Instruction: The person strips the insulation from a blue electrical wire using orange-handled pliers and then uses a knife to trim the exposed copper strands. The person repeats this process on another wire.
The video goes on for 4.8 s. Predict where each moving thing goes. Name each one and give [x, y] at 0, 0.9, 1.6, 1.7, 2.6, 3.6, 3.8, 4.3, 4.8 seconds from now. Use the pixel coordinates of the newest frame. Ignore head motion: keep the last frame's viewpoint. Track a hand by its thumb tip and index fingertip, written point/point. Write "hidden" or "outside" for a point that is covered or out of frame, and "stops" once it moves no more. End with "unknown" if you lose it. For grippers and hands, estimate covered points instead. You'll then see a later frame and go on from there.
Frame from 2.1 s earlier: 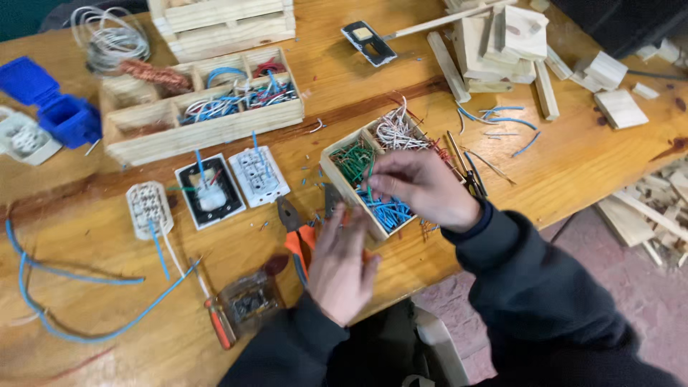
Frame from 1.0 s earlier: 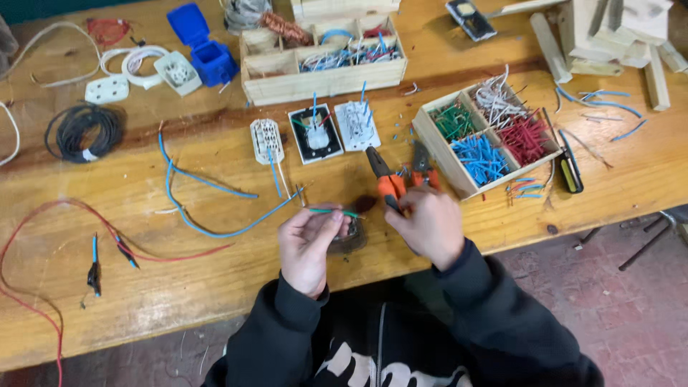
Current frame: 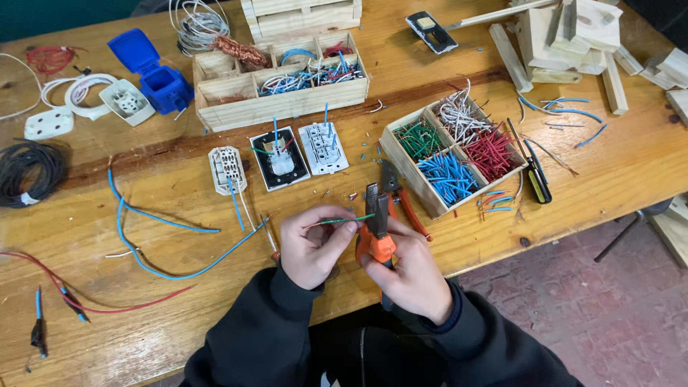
short green wire: [342, 220] [331, 223] [330, 220] [329, 219] [300, 190] [314, 203] [312, 203] [317, 210] [319, 209]
combination pliers with orange and grey handles: [380, 242] [372, 241] [371, 238] [369, 237] [354, 205] [367, 221] [364, 224] [375, 227] [373, 225]
left hand: [355, 223]/[353, 216] [347, 226]/[350, 221] [342, 217]/[347, 219] [343, 214]/[349, 215] [310, 191]/[314, 188] [320, 201]/[329, 202] [313, 196]/[326, 197] [324, 208]/[329, 214] [329, 214]/[333, 207]
right hand: [363, 258]/[374, 263] [350, 252]/[357, 252] [350, 245]/[345, 239] [349, 246]/[356, 247] [337, 231]/[340, 240] [361, 249]/[356, 241] [359, 249]/[357, 246] [363, 247]/[356, 232] [368, 248]/[357, 212]

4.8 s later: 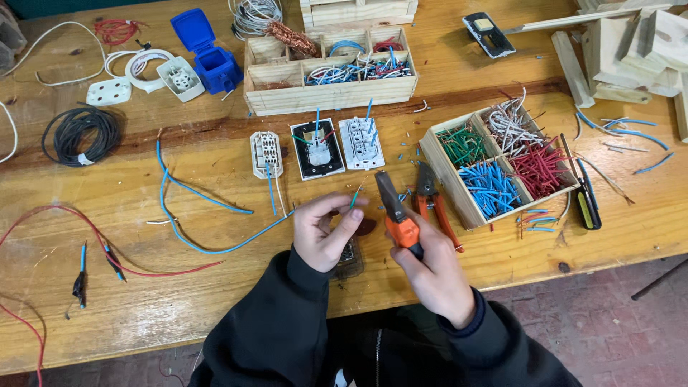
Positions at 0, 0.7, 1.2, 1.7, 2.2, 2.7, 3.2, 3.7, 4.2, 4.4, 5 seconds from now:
short green wire: [351, 204] [350, 198] [343, 203] [358, 207] [360, 212] [353, 228] stops
combination pliers with orange and grey handles: [403, 228] [386, 228] [386, 237] stops
orange-handled wire cutter/stripper: [429, 200] [429, 200] [429, 200] [426, 203] [407, 216] [401, 249] [402, 249] [399, 246] [399, 244] stops
left hand: [362, 211]/[366, 204] [352, 203]/[357, 183] [351, 195]/[354, 192] [368, 202]/[367, 200] [371, 205]/[371, 204] [371, 220]/[374, 220] [376, 215]/[376, 218] stops
right hand: [396, 250]/[389, 213] [384, 255]/[397, 216] [413, 234]/[425, 211] [426, 232]/[440, 205] [421, 239]/[411, 193] [396, 274]/[389, 233] [396, 268]/[387, 226] [397, 268]/[389, 222] [393, 264]/[387, 219] [399, 263]/[393, 228] [392, 264]/[384, 221]

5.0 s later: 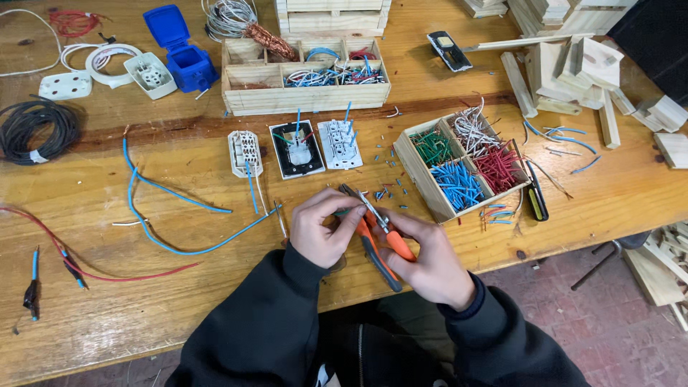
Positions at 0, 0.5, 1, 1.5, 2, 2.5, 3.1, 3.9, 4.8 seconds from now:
short green wire: [342, 214] [343, 215] [339, 213] [340, 211] [348, 218] [349, 221] [358, 227] [371, 210] [329, 214]
orange-handled wire cutter/stripper: [389, 230] [393, 230] [389, 230] [390, 230] [418, 214] [392, 219] hidden hidden [419, 226]
left hand: [362, 205]/[363, 205] [361, 209]/[362, 207] [356, 206]/[358, 206] [354, 204]/[356, 205] [364, 212]/[366, 210] [366, 214]/[370, 212] [376, 225]/[377, 225] [373, 209]/[373, 214] [346, 205]/[351, 202]
right hand: [377, 249]/[369, 209] [394, 248]/[384, 218] [389, 247]/[382, 213] [391, 244]/[383, 212] [393, 241]/[391, 201] [384, 233]/[400, 202] [386, 223]/[379, 222] [385, 211]/[388, 210] [357, 249]/[386, 231]

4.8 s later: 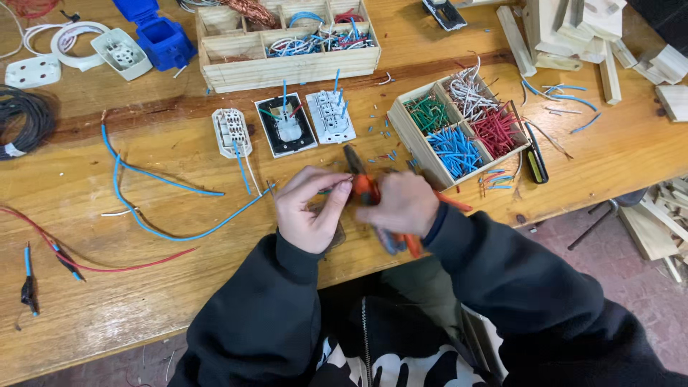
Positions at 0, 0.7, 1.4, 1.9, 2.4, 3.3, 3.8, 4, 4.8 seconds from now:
short green wire: [328, 190] [335, 246] [332, 241] [342, 246] [353, 243] [348, 243] stops
combination pliers with orange and grey handles: [369, 191] [424, 266] [425, 256] [431, 252] [432, 244] [440, 246] [439, 245] [438, 246] [431, 238]
left hand: [345, 179]/[350, 176] [360, 248]/[360, 248] [355, 244]/[356, 243] [361, 250]/[359, 250] [367, 238]/[366, 245] [367, 239]/[366, 243] [365, 242]/[365, 244] [365, 239]/[363, 244] [362, 237]/[362, 241]
right hand: [358, 225]/[387, 204] [426, 289]/[412, 276] [447, 272]/[403, 235] [444, 264]/[431, 248] [415, 255]/[432, 240] [427, 261]/[422, 241] [427, 260]/[426, 240] [424, 261]/[426, 237] [428, 250]/[434, 232]

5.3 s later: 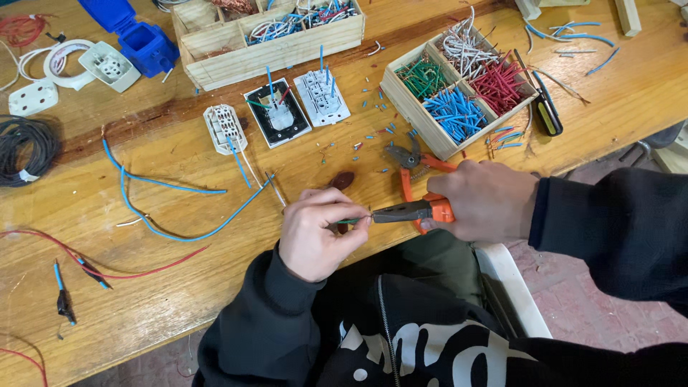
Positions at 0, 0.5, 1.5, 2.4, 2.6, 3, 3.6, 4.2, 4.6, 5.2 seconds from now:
short green wire: [348, 220] [336, 215] [341, 216] [297, 254] [300, 251] [309, 240] [307, 230] [307, 235] [308, 240] [329, 241]
combination pliers with orange and grey handles: [436, 210] [441, 204] [436, 203] [368, 172] [363, 169] stops
orange-handled wire cutter/stripper: [415, 164] [415, 164] [415, 164] [415, 164] [415, 164] [412, 156] [414, 153] [414, 161] [413, 202] [372, 245]
left hand: [367, 215]/[366, 220] [360, 211]/[360, 211] [358, 212]/[355, 206] [310, 251]/[310, 241] [311, 251]/[314, 239] [321, 241]/[324, 230] [319, 229]/[318, 218] [322, 228]/[322, 222] [327, 232]/[327, 226] [345, 235]/[345, 230]
right hand: [426, 225]/[446, 205] [441, 215]/[436, 199] [461, 230]/[414, 192] [357, 177]/[389, 160] [346, 177]/[388, 145] [403, 157]/[417, 153] [402, 164]/[427, 142] [400, 179]/[430, 153] [417, 193]/[405, 171] [368, 246]/[363, 242]

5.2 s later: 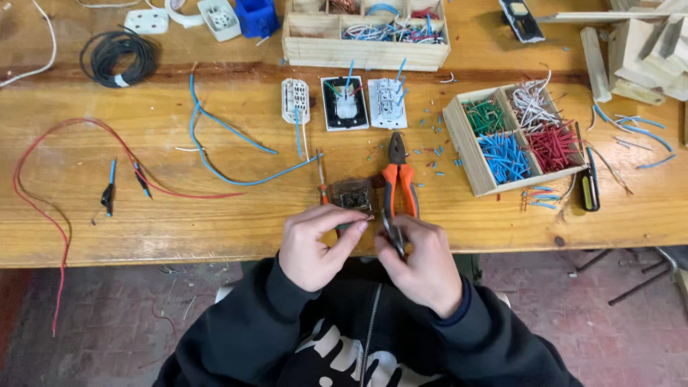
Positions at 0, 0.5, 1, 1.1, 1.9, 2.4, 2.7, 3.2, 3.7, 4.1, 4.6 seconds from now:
short green wire: [353, 223] [347, 217] [358, 225] [358, 224] [358, 224] [403, 209] [413, 204] [415, 204] [411, 206] stops
orange-handled wire cutter/stripper: [393, 233] [392, 229] [387, 241] [385, 242] [392, 233] [445, 223] [461, 222] [462, 223] [456, 224] [457, 225] [451, 226]
left hand: [368, 223]/[369, 218] [356, 215]/[360, 214] [364, 222]/[367, 222] [363, 221]/[363, 224] [374, 219]/[374, 219] [419, 208]/[420, 206] [432, 207]/[429, 204] [429, 206]/[430, 204] [431, 207]/[431, 206] [428, 207]/[428, 204] [426, 205]/[428, 202]
right hand: [382, 243]/[379, 238] [367, 233]/[369, 230] [378, 253]/[376, 253] [376, 251]/[374, 254] [386, 246]/[381, 243] [429, 233]/[421, 231] [436, 231]/[432, 227] [437, 234]/[433, 235] [433, 233]/[429, 235] stops

